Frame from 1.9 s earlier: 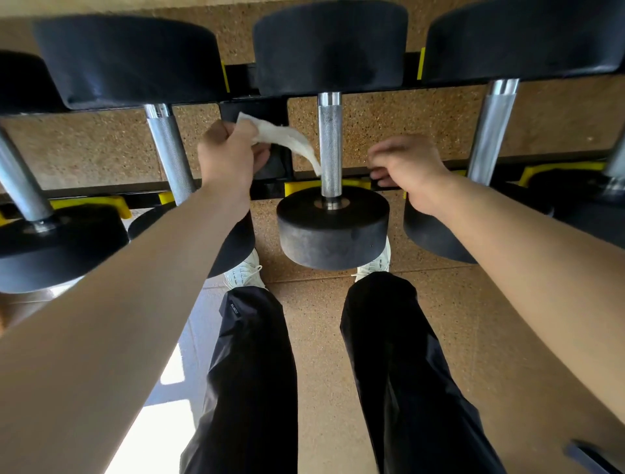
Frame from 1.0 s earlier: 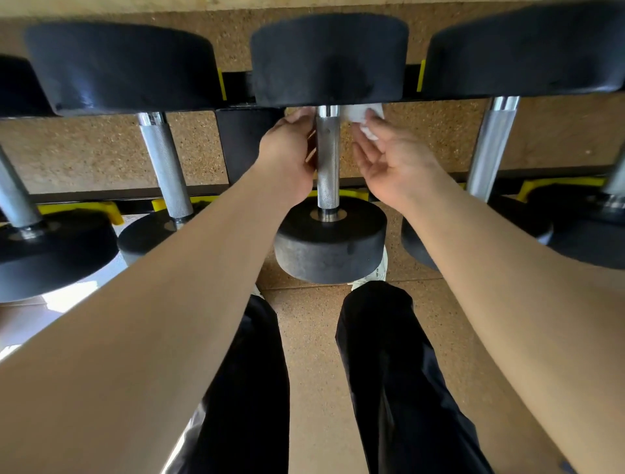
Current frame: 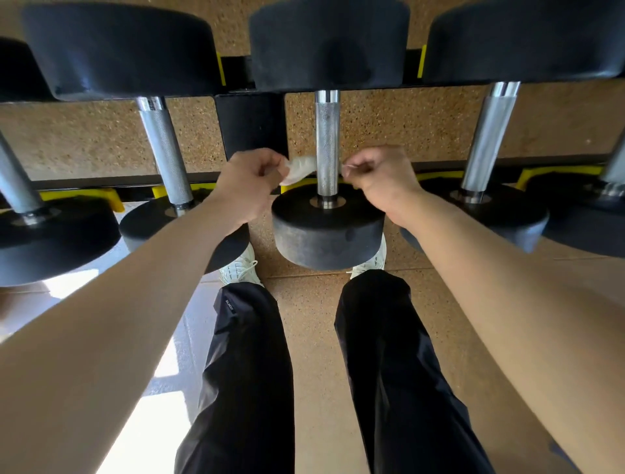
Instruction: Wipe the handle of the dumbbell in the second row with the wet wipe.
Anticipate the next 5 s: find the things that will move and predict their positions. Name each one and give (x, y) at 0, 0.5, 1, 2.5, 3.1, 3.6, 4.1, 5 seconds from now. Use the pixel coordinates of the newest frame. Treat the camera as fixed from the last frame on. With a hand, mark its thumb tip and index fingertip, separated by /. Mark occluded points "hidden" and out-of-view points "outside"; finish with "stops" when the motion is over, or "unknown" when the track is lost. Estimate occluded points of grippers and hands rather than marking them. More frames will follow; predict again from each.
white wet wipe: (309, 166) (311, 195) (312, 181) (212, 200) (178, 189) (160, 187) (159, 203) (166, 200)
left hand: (285, 165)/(291, 169) (299, 194)/(301, 198) (300, 167)/(305, 178) (169, 226)/(164, 221) (157, 239)/(134, 227) (157, 242)/(133, 230) (148, 205)/(151, 171) (138, 182)/(134, 184)
right hand: (340, 172)/(340, 169) (347, 200)/(341, 194) (345, 188)/(343, 186) (219, 194)/(220, 174) (187, 198)/(179, 189) (173, 190)/(161, 189) (176, 214)/(148, 192) (204, 202)/(202, 200)

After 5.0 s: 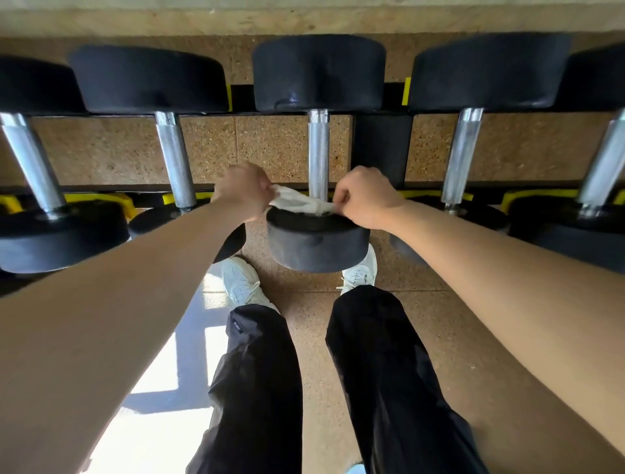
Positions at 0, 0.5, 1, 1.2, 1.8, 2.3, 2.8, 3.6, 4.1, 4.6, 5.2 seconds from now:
white wet wipe: (302, 202) (321, 172) (315, 126) (314, 127) (327, 169) (293, 206) (305, 184) (318, 151) (370, 159) (309, 164) (307, 200)
left hand: (280, 185)/(272, 187) (291, 155)/(286, 159) (280, 132)/(278, 131) (278, 127)/(271, 124) (288, 179)/(282, 183) (255, 197)/(248, 195) (257, 168)/(248, 170) (302, 155)/(290, 157) (282, 177)/(298, 156) (309, 172)/(306, 162) (295, 206)/(287, 203)
right hand: (337, 205)/(334, 204) (376, 148)/(376, 147) (355, 128)/(350, 130) (363, 125)/(358, 120) (370, 158)/(370, 158) (336, 209)/(337, 206) (354, 166)/(361, 169) (337, 157)/(333, 168) (374, 163)/(381, 157) (331, 172)/(327, 159) (339, 205)/(340, 198)

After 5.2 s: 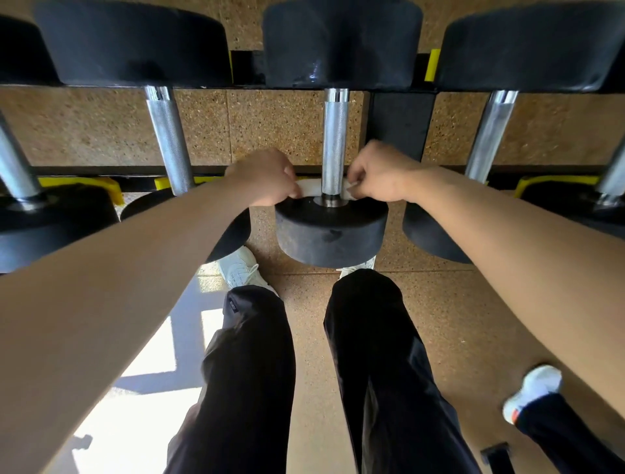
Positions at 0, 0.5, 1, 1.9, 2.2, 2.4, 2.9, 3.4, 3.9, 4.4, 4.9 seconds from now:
white wet wipe: (315, 188) (312, 166) (353, 123) (320, 114) (310, 133) (352, 148) (353, 187) (270, 209) (144, 181) (164, 156) (184, 144)
left hand: (303, 194)/(294, 190) (288, 166)/(289, 176) (298, 125)/(305, 126) (295, 121)/(292, 121) (279, 145)/(271, 141) (302, 159)/(310, 142) (306, 182)/(323, 185) (236, 213)/(252, 211) (133, 186)/(126, 163) (152, 157)/(153, 155) (167, 150)/(177, 141)
right hand: (350, 193)/(350, 185) (343, 177)/(344, 170) (369, 122)/(374, 115) (368, 108)/(374, 100) (348, 140)/(347, 137) (378, 149)/(376, 147) (377, 195)/(376, 195) (292, 215)/(291, 185) (153, 189)/(163, 169) (175, 215)/(186, 211) (174, 213)/(186, 210)

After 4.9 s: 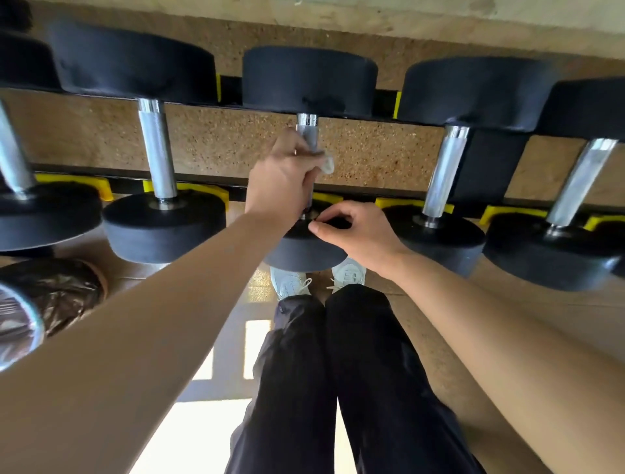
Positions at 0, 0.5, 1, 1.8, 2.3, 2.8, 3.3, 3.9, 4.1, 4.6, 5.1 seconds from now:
white wet wipe: (325, 164) (280, 153) (296, 201) (301, 210) (315, 190) (308, 132) (319, 132) (313, 166) (320, 195) (351, 185) (330, 161)
left hand: (310, 168)/(319, 161) (270, 151)/(277, 146) (278, 200)/(285, 205) (281, 206)/(277, 203) (287, 177)/(286, 178) (274, 120)/(279, 131) (293, 129)/(295, 132) (279, 156)/(280, 164) (290, 187)/(287, 191) (283, 197)/(288, 195) (294, 171)/(299, 127)
right hand: (310, 223)/(315, 221) (322, 222)/(324, 214) (298, 223)/(303, 184) (320, 211)/(325, 207) (341, 186)/(341, 189) (338, 125)/(342, 143) (343, 132)/(341, 160) (333, 175)/(338, 196) (342, 194)/(354, 213) (372, 183)/(381, 205) (336, 163)/(330, 163)

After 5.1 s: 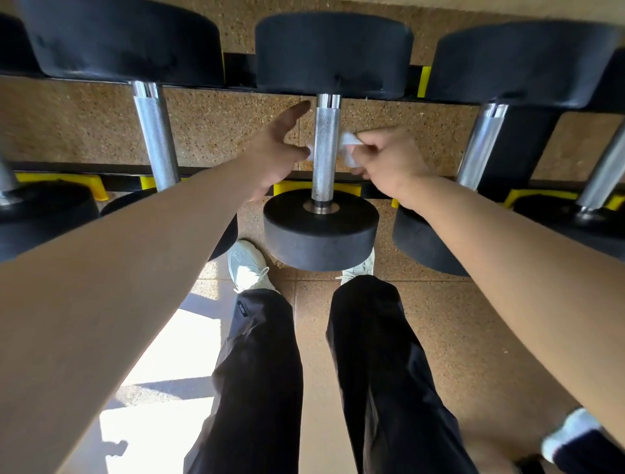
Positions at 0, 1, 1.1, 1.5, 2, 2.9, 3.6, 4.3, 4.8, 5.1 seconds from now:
white wet wipe: (346, 145) (309, 110) (356, 116) (354, 131) (357, 161) (306, 200) (339, 170) (307, 105) (242, 119) (197, 162)
left hand: (306, 158)/(310, 106) (286, 111)/(284, 116) (308, 109)/(303, 114) (298, 150)/(302, 153) (302, 173)/(306, 182) (289, 202)/(281, 216) (289, 167)/(295, 174) (275, 105)/(280, 102) (221, 122)/(236, 117) (152, 148)/(176, 153)
right hand: (353, 147)/(346, 147) (346, 117)/(342, 112) (373, 118)/(374, 114) (370, 129)/(375, 123) (377, 163)/(373, 168) (357, 199)/(361, 209) (354, 169)/(353, 165) (352, 109)/(357, 109) (325, 157)/(325, 134) (228, 180)/(222, 160)

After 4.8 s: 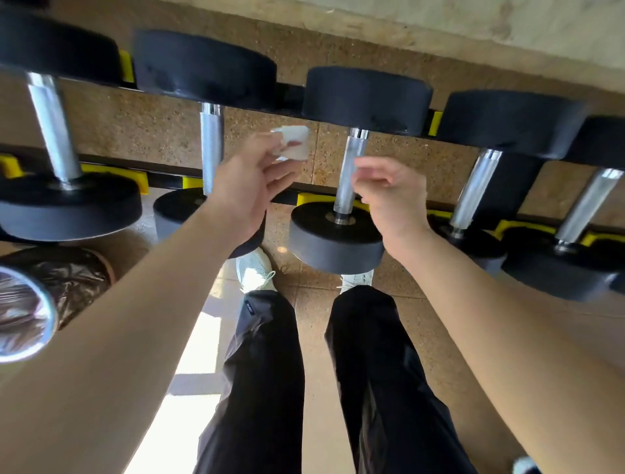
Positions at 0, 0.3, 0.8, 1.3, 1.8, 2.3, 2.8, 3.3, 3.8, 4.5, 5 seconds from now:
white wet wipe: (292, 142) (255, 173) (184, 191) (186, 133) (194, 157) (214, 197) (202, 191) (206, 196) (228, 187) (235, 119) (213, 120)
left hand: (277, 143)/(287, 139) (226, 159)/(244, 164) (174, 202)/(171, 162) (177, 135)/(177, 125) (190, 160)/(186, 160) (223, 194)/(214, 200) (183, 187)/(183, 184) (192, 193)/(189, 188) (197, 179)/(196, 179) (198, 108)/(198, 121) (188, 124)/(185, 136)
right hand: (353, 178)/(355, 160) (276, 189)/(272, 173) (201, 191)/(195, 174) (208, 219)/(216, 211) (209, 218)/(219, 213) (226, 210)/(234, 189) (215, 193)/(217, 185) (218, 200)/(229, 198) (258, 184)/(260, 185) (267, 116)/(267, 131) (237, 118)/(230, 130)

